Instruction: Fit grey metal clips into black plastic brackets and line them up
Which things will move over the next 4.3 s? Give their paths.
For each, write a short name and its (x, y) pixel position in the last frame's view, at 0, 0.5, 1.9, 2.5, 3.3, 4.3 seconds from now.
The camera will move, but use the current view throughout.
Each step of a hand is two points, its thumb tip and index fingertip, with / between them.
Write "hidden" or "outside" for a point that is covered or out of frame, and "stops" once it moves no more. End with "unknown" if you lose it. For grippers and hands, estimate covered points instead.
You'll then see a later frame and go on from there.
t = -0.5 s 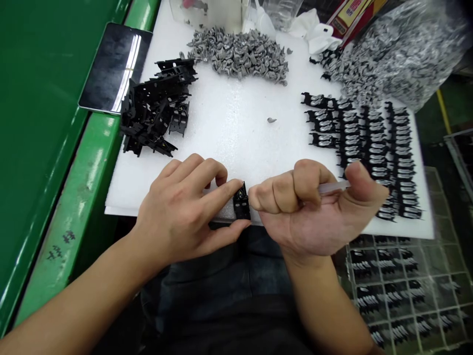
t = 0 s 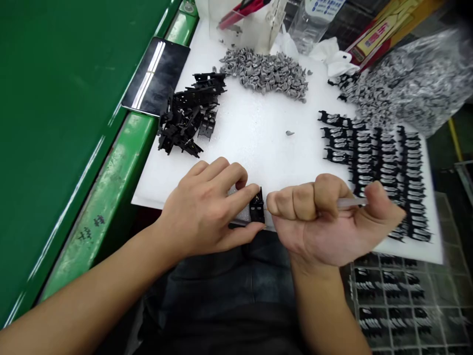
clear syringe with orange tip: (342, 204) (341, 211) (364, 217) (352, 217) (347, 202) (343, 203)
right hand: (379, 175)/(336, 218) (392, 183)/(334, 223) (414, 195)/(343, 227) (402, 196)/(340, 229) (388, 175)/(337, 215) (386, 176)/(332, 218)

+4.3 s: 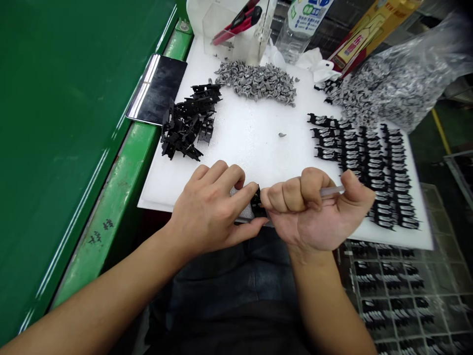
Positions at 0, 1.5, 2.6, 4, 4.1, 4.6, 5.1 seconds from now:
clear syringe with orange tip: (325, 191) (329, 195) (331, 199) (250, 124) stops
small grey metal clip: (282, 135) (282, 135) (282, 135) (263, 162) (266, 162) (265, 189) (258, 202)
right hand: (361, 168)/(323, 208) (375, 171)/(324, 213) (386, 175)/(330, 215) (269, 163)/(264, 167) (269, 163)/(266, 166) (272, 185)/(274, 190) (269, 204)/(261, 206)

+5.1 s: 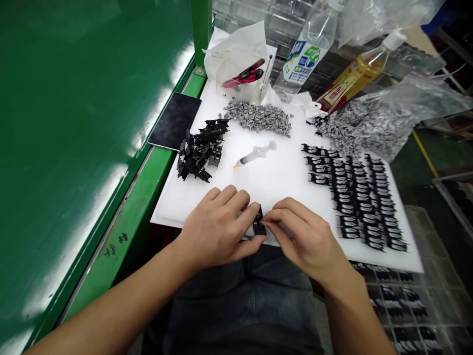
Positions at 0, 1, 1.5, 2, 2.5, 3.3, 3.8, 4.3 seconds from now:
small grey metal clip: hidden hidden hidden (271, 195) (265, 203) (270, 210) (257, 220) hidden
left hand: (265, 236)/(254, 212) (259, 229)/(256, 205) (260, 232)/(254, 209) (262, 234)/(254, 211) (263, 234)/(253, 211) (265, 236)/(254, 212) (263, 234)/(253, 213) (256, 234)/(268, 209)
right hand: (270, 224)/(263, 225) (331, 140)/(329, 140) (320, 149)/(314, 152) (283, 194)/(282, 199) (269, 204)/(265, 205) (275, 210)/(275, 215) (264, 225)/(259, 229) (279, 219)/(274, 204)

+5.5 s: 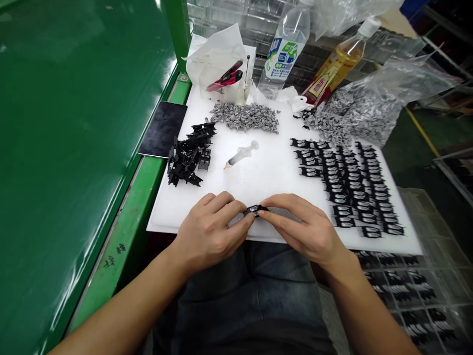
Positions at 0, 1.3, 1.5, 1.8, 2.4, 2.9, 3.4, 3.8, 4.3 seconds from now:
clear syringe with orange tip: (242, 155) (242, 155) (242, 155) (242, 155) (242, 155) (326, 183) (327, 215) (316, 209) (305, 201)
black plastic bracket: (255, 209) (314, 183) (313, 182) (313, 182) (313, 182) (313, 182) (313, 182) hidden hidden
black plastic bracket: hidden hidden hidden hidden (235, 196) (239, 193) (247, 205) (252, 214) (252, 215)
left hand: (247, 224)/(254, 216) (243, 219)/(253, 211) (244, 220)/(253, 212) (253, 239)/(241, 241) (257, 246)/(233, 253) (253, 225)/(248, 200) (254, 222)/(244, 189) (252, 228)/(251, 203) (252, 227)/(249, 206)
right hand: (274, 221)/(258, 214) (323, 189)/(320, 184) (327, 188)/(323, 179) (247, 203)/(235, 193) (267, 189)/(257, 182) (305, 181)/(303, 187) (323, 216)/(316, 215) (356, 170)/(320, 203) (325, 180)/(305, 214)

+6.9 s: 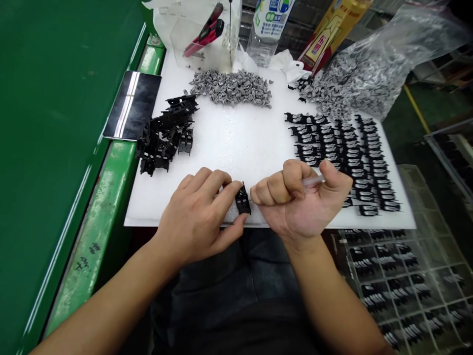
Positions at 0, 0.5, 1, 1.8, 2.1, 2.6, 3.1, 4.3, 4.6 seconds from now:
clear syringe with orange tip: (308, 182) (314, 186) (309, 185) (301, 189) (306, 180) (301, 181) (298, 181) (307, 182) (301, 180)
right hand: (333, 152)/(306, 199) (341, 159)/(306, 204) (336, 159)/(304, 202) (331, 155)/(299, 205) (330, 148)/(300, 199) (341, 141)/(297, 199) (342, 138)/(296, 199) (330, 148)/(300, 201) (336, 141)/(298, 198)

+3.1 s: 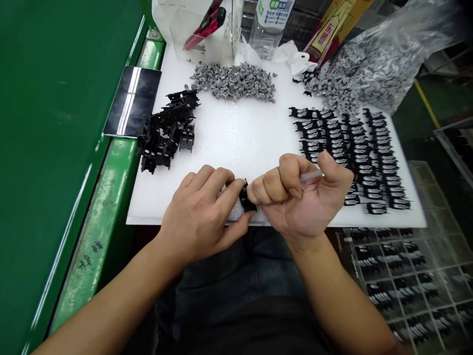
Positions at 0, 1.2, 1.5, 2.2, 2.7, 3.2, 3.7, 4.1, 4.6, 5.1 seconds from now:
clear syringe with orange tip: (305, 177) (314, 179) (307, 177) (346, 164) (221, 121) stops
small grey metal clip: hidden hidden hidden hidden hidden hidden hidden (253, 191) (261, 186) (264, 187)
right hand: (356, 131)/(303, 196) (342, 142)/(307, 199) (349, 134)/(305, 196) (415, 97)/(334, 173) (227, 45)/(220, 61) (220, 95)/(215, 97) (244, 136)/(242, 141) (271, 175)/(256, 169) (268, 192)/(260, 190) (273, 188)/(264, 188)

